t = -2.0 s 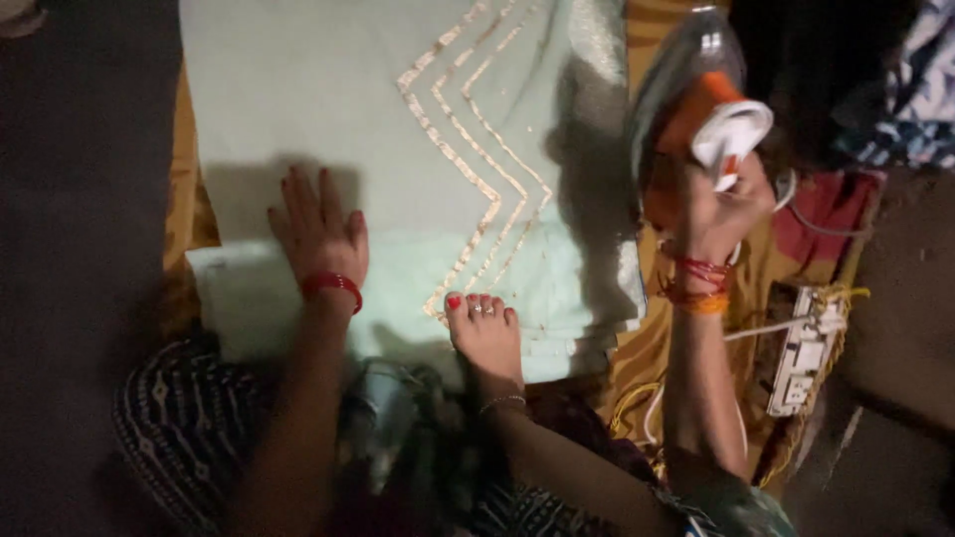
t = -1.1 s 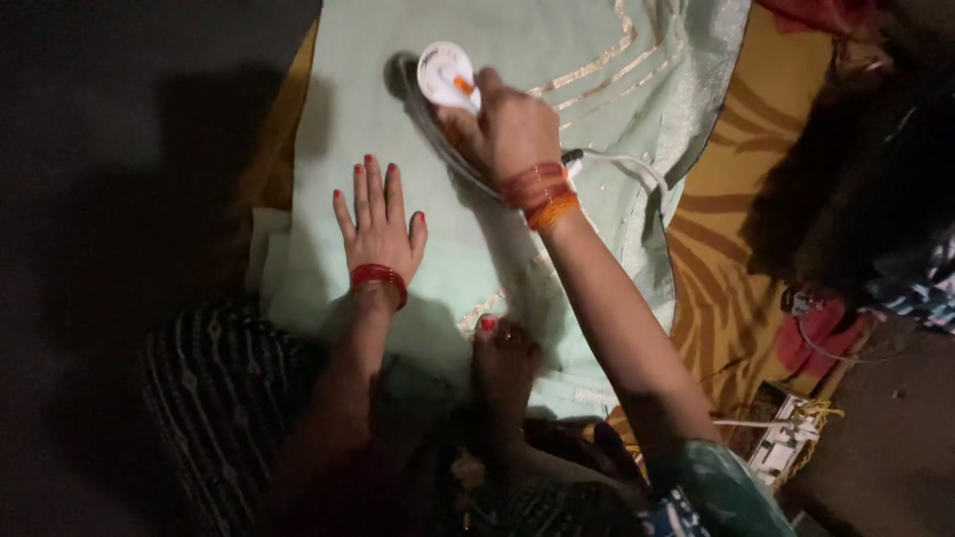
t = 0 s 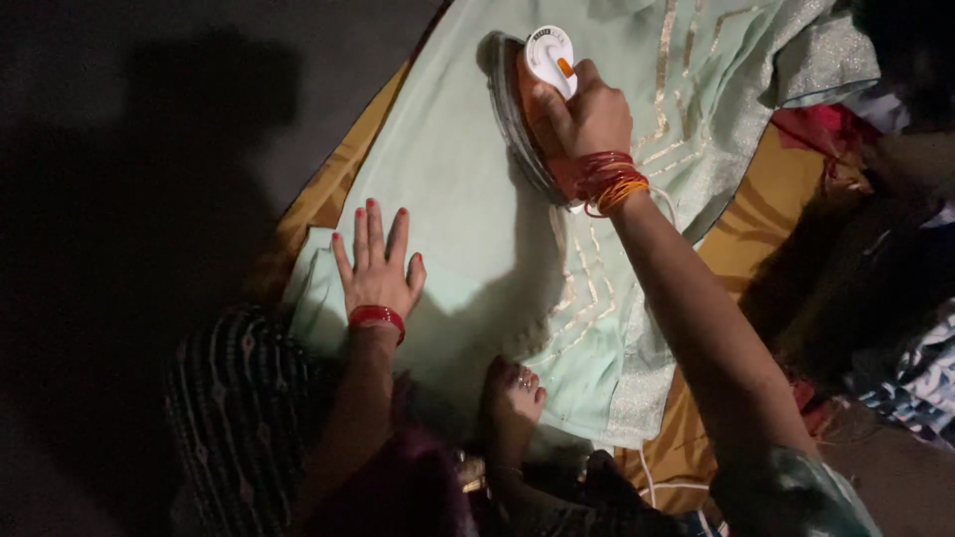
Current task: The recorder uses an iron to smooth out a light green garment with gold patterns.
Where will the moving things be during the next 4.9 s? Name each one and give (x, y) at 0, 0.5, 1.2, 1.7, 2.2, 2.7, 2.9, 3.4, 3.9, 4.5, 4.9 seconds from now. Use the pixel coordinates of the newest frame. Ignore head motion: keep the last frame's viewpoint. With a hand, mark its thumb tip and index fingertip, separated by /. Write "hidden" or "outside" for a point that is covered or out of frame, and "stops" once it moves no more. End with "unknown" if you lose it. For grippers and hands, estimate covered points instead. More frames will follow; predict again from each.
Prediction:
orange and white electric iron: (545, 119) (502, 225) (483, 218) (460, 145) (533, 232) (598, 148) (600, 177) (631, 201) (578, 219) (587, 227) (595, 239)
light green garment with gold zigzags: (515, 239) (515, 239) (515, 239) (515, 239) (515, 239) (515, 239) (515, 239) (515, 239) (515, 239) (515, 239) (533, 259)
left hand: (414, 254)/(400, 208) (420, 254)/(400, 208) (419, 254)/(387, 208) (421, 250)/(398, 204) (418, 249)/(393, 201) (416, 249)/(392, 202) (417, 247)/(394, 200) (417, 250)/(398, 203) (496, 227)/(492, 192) (602, 222)/(623, 173) (606, 228)/(639, 192)
right hand: (529, 93)/(568, 86) (480, 228)/(507, 195) (455, 220)/(476, 179) (432, 136)/(457, 106) (513, 222)/(545, 217) (588, 113)/(619, 114) (601, 146)/(630, 149) (632, 170)/(659, 178) (618, 210)/(619, 199) (687, 383)/(704, 403) (672, 323)/(689, 313)

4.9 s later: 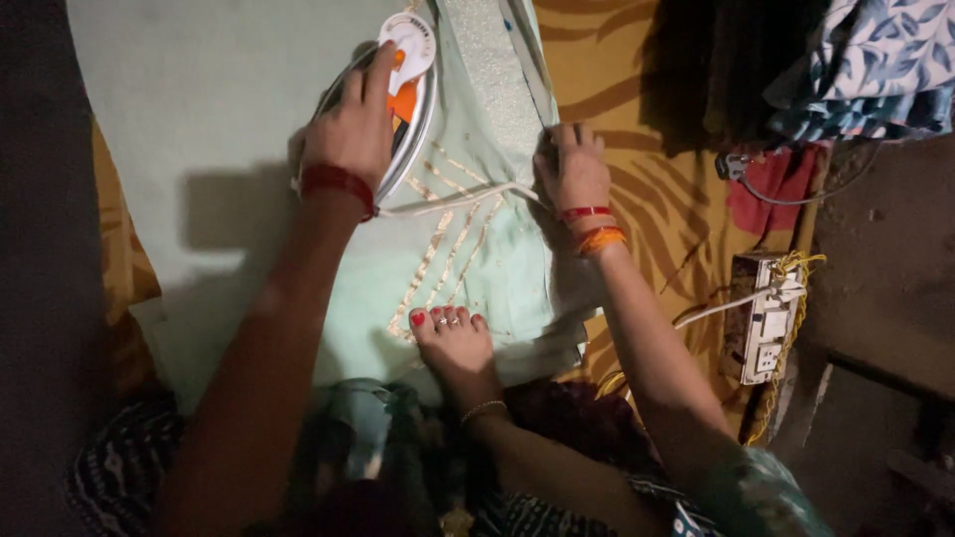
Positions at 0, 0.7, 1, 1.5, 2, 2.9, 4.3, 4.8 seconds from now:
orange and white electric iron: (373, 131) (352, 125) (342, 121) (360, 136) (404, 165) (428, 167) (506, 130) (529, 55)
light green garment with gold zigzags: (336, 194) (327, 196) (330, 217) (337, 213) (353, 219) (329, 219) (314, 194) (314, 194)
left hand: (377, 112)/(373, 45) (360, 104)/(360, 44) (352, 114)/(357, 52) (371, 119)/(380, 60) (416, 158)/(441, 113) (456, 172)/(493, 150) (221, 187)/(174, 148) (225, 190)/(178, 148)
right hand: (538, 158)/(549, 136) (519, 46)/(546, 27) outside (551, 113)/(569, 107) (567, 221)/(579, 228) (540, 29)/(569, 15) (498, 110)/(524, 98) (520, 15)/(558, 2)

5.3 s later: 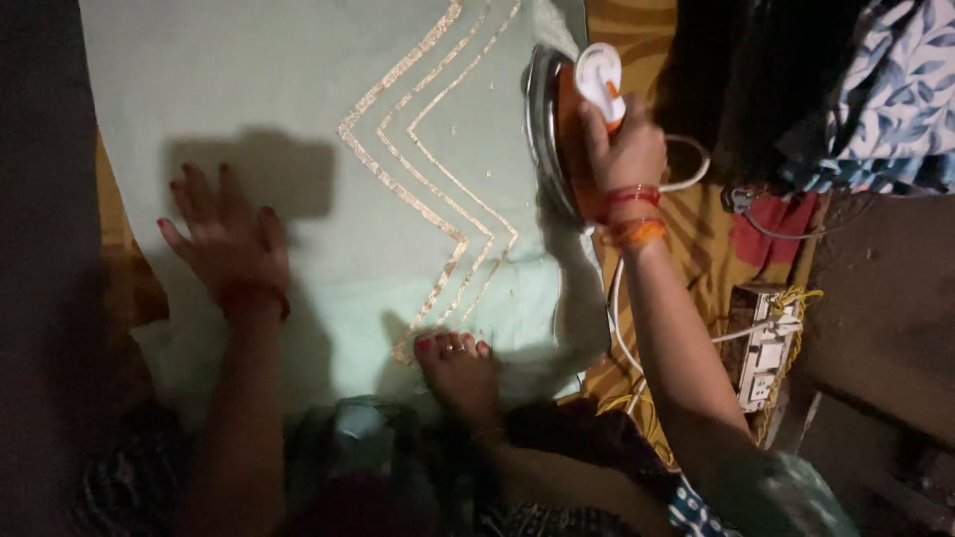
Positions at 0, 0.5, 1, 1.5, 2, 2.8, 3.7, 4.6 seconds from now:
orange and white electric iron: (585, 137) (589, 125) (597, 69) (581, 133) (594, 57) (547, 156) (463, 139) (433, 170)
left hand: (266, 207)/(221, 164) (260, 208)/(219, 164) (273, 206)/(227, 163) (262, 209)/(219, 167) (276, 204)/(231, 160) (265, 200)/(219, 155) (263, 203)/(220, 159) (273, 268)/(237, 221)
right hand: (588, 107)/(617, 109) (592, 87)/(620, 96) (597, 26)/(631, 32) (585, 98)/(615, 109) (594, 15)/(629, 15) (544, 160)/(575, 133) (454, 146)/(485, 111) (417, 181)/(440, 135)

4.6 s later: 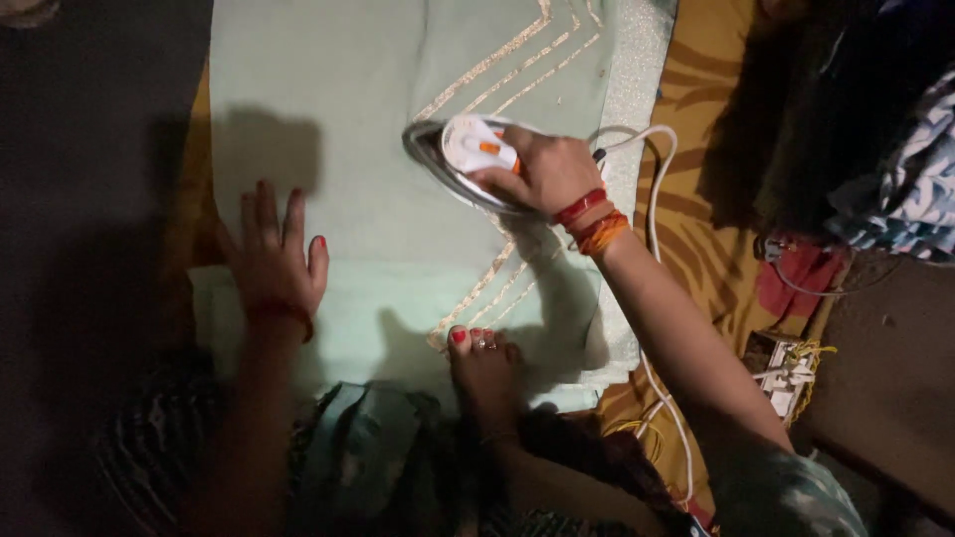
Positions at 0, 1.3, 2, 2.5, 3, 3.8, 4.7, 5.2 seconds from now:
orange and white electric iron: (492, 167) (363, 110) (394, 187) (388, 157) (452, 121) (521, 134) (546, 131) (582, 57)
left hand: (320, 241)/(295, 190) (319, 234)/(293, 185) (318, 229)/(283, 181) (311, 227)/(279, 179) (312, 227)/(281, 180) (307, 230)/(277, 181) (314, 229)/(287, 184) (321, 231)/(292, 182)
right hand: (476, 176)/(504, 133) (324, 117)/(351, 62) (366, 206)/(379, 156) (350, 160)/(373, 113) (422, 113)/(461, 86) (510, 120)/(551, 110) (539, 111)/(576, 102) (576, 33)/(607, 18)

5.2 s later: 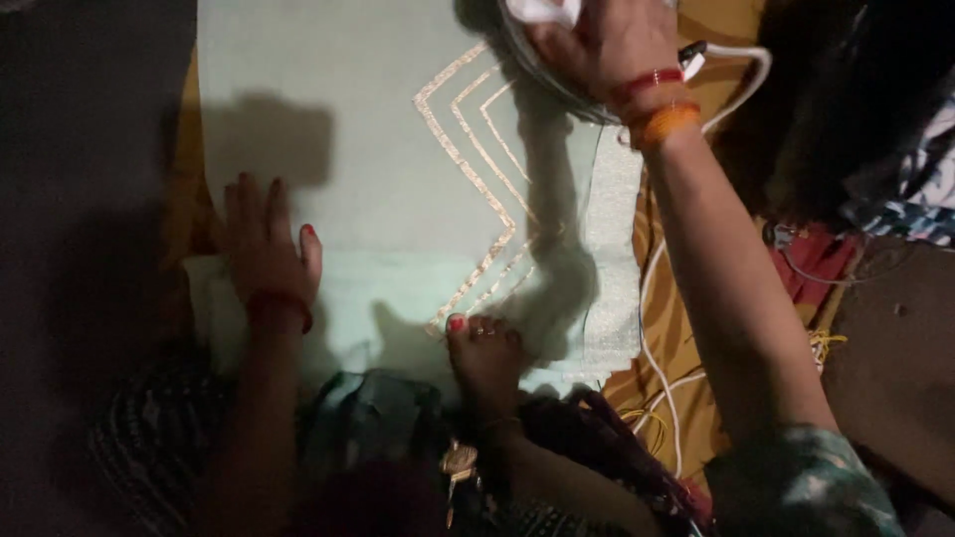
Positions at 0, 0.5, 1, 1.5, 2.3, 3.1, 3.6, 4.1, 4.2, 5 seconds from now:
orange and white electric iron: (575, 48) (622, 191) (653, 122) (652, 158) (615, 165) (590, 126) (581, 59) (537, 135) (536, 138) (503, 134)
right hand: (568, 22)/(600, 6) (617, 188)/(661, 177) (656, 90)/(698, 96) (657, 130)/(697, 136) (614, 152)/(648, 136) (584, 112)/(609, 97) (568, 34)/(606, 22) (529, 130)/(553, 106) (527, 138)/(555, 112) (494, 132)/(515, 106)

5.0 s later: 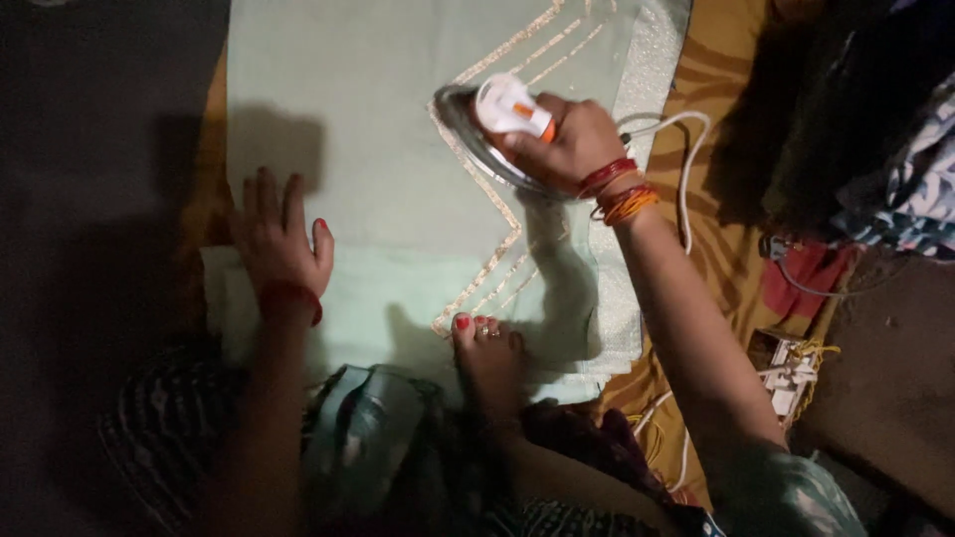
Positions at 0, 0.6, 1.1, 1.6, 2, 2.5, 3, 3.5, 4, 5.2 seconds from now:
orange and white electric iron: (515, 142) (489, 69) (490, 150) (472, 76) (490, 162) (514, 72) (539, 142) (568, 94) (626, 191) (680, 155)
left hand: (319, 225)/(293, 177) (319, 223)/(292, 176) (318, 221)/(292, 173) (325, 223)/(301, 176) (325, 220)/(302, 173) (328, 224)/(303, 177) (327, 223)/(303, 176) (332, 221)/(309, 177) stops
right hand: (507, 139)/(527, 115) (478, 49)/(516, 35) (477, 149)/(510, 118) (465, 56)/(493, 39) (475, 161)/(512, 131) (505, 50)/(548, 36) (535, 127)/(576, 118) (563, 67)/(600, 51) (622, 181)/(664, 168) (693, 122)/(733, 129)

